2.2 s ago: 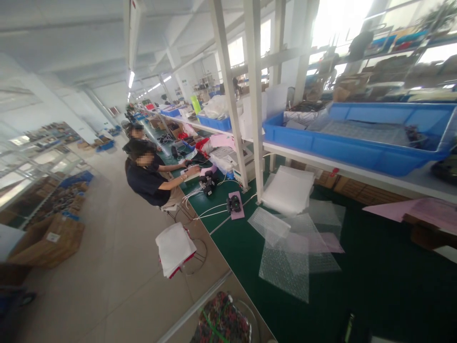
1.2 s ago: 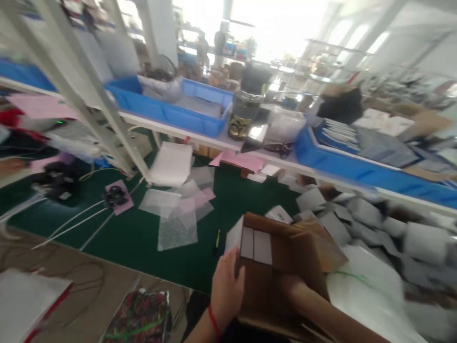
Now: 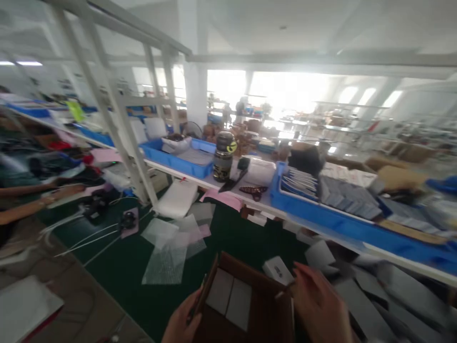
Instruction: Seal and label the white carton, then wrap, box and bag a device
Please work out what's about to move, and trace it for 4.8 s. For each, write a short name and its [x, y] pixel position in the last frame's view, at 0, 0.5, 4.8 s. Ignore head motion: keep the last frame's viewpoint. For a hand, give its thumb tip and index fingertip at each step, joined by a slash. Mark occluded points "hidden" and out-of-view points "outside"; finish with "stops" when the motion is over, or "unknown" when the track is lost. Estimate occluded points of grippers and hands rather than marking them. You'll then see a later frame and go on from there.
white cardboard carton: [243, 305] [238, 292] hidden
left hand: [199, 314]/[205, 292] [196, 327]/[207, 292] unknown
right hand: [298, 277]/[293, 269] [262, 260]/[266, 249] [337, 193]/[330, 185]

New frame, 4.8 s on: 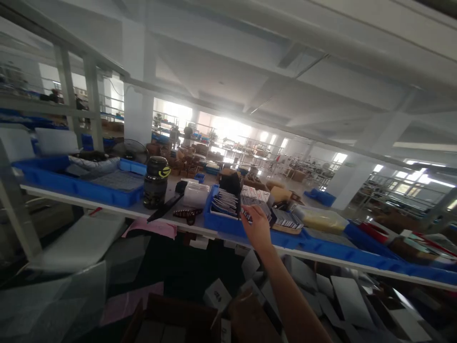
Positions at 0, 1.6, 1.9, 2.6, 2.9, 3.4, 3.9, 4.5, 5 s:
right hand: [245, 212]/[241, 207] [225, 213]/[223, 212] unknown

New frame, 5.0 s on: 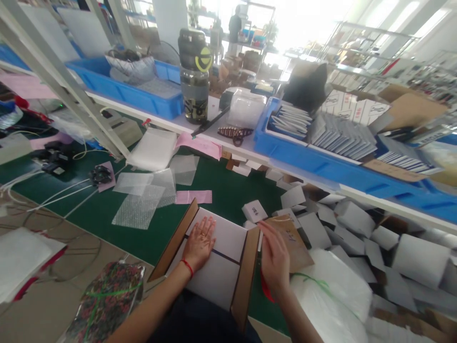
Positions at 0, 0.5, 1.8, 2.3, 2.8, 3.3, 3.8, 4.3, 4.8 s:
white cardboard carton: [213, 262] [209, 259] [213, 263] [204, 241] [205, 263] [200, 262] [201, 263] [198, 262] [195, 264]
left hand: [213, 238]/[217, 221] [211, 237]/[218, 226] [228, 233]/[222, 220] [206, 229]/[193, 226] [180, 251]/[177, 237] [180, 244]/[178, 231] [180, 242]/[177, 229] [163, 236]/[177, 230] [169, 242]/[178, 235]
right hand: [255, 242]/[247, 231] [220, 250]/[225, 233] [224, 289]/[236, 273] unknown

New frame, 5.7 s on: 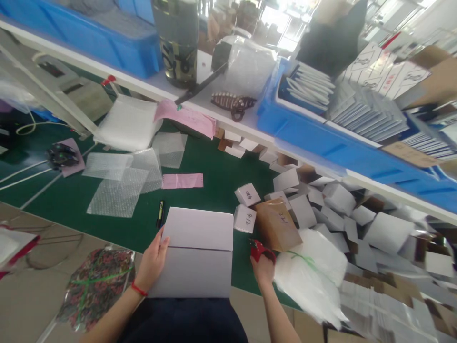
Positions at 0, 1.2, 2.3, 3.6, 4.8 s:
white cardboard carton: [195, 252] [182, 265] [172, 257] [172, 257] [165, 258]
red tape dispenser: [262, 252] [194, 264] [194, 263] [198, 262] [198, 260]
left hand: [168, 238]/[167, 226] [153, 243]/[162, 234] [167, 253]/[164, 251] [125, 236]/[125, 251] [163, 269]/[161, 242]
right hand: [253, 252]/[256, 258] [183, 281]/[186, 280] [176, 286]/[187, 281] [174, 266]/[190, 267] [176, 263]/[186, 266]

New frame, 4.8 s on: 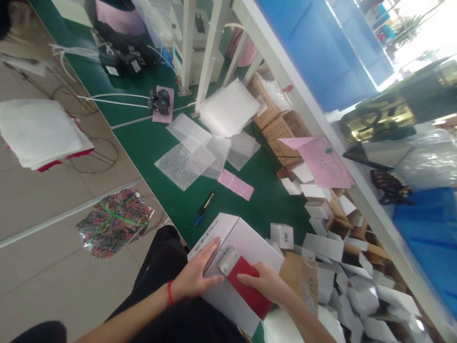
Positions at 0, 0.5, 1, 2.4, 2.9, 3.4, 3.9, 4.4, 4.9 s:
white cardboard carton: [234, 269] [243, 274] [254, 278] [229, 256] [247, 270] [234, 262] [227, 270] [223, 270] [223, 270]
red tape dispenser: [246, 280] [282, 310] [319, 341] [273, 297] [273, 328] [258, 323] [299, 301] [281, 323] [292, 315]
left hand: [221, 273]/[221, 240] [223, 266]/[220, 236] [227, 270]/[245, 259] [263, 307]/[275, 291] [292, 266]/[287, 253] [259, 229]/[248, 222] [215, 257]/[201, 258] [284, 289]/[273, 282] [263, 231]/[250, 232]
right hand: [237, 276]/[243, 285] [273, 302]/[276, 301] [313, 333]/[312, 329] [272, 294]/[270, 288] [276, 323]/[266, 322] [249, 325]/[249, 313] [299, 298]/[286, 292] outside/[280, 334] [289, 316]/[285, 321]

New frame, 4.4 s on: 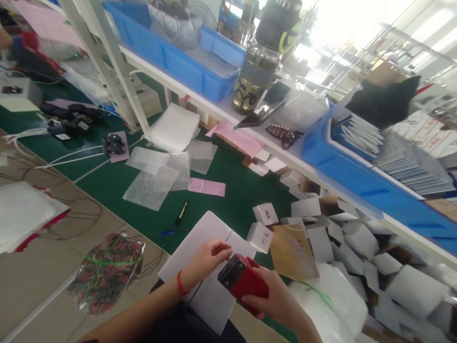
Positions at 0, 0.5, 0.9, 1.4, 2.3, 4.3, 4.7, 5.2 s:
white cardboard carton: [207, 269] [207, 269] [207, 269] [207, 269] [209, 265] [212, 259] stops
red tape dispenser: [244, 282] [256, 273] [274, 286] [270, 282] [267, 282] [285, 323] [264, 331] [236, 326]
left hand: [233, 250]/[232, 251] [208, 212]/[202, 218] [194, 199]/[186, 202] [196, 201]/[188, 204] [194, 222]/[201, 217] [258, 291]/[254, 296] [264, 296]/[258, 300] [220, 274]/[214, 287]
right hand: [244, 300]/[245, 292] [250, 274]/[254, 281] [267, 278]/[272, 291] [262, 275]/[266, 287] [262, 278]/[264, 292] [285, 314]/[280, 327] [265, 332]/outside [233, 329]/outside

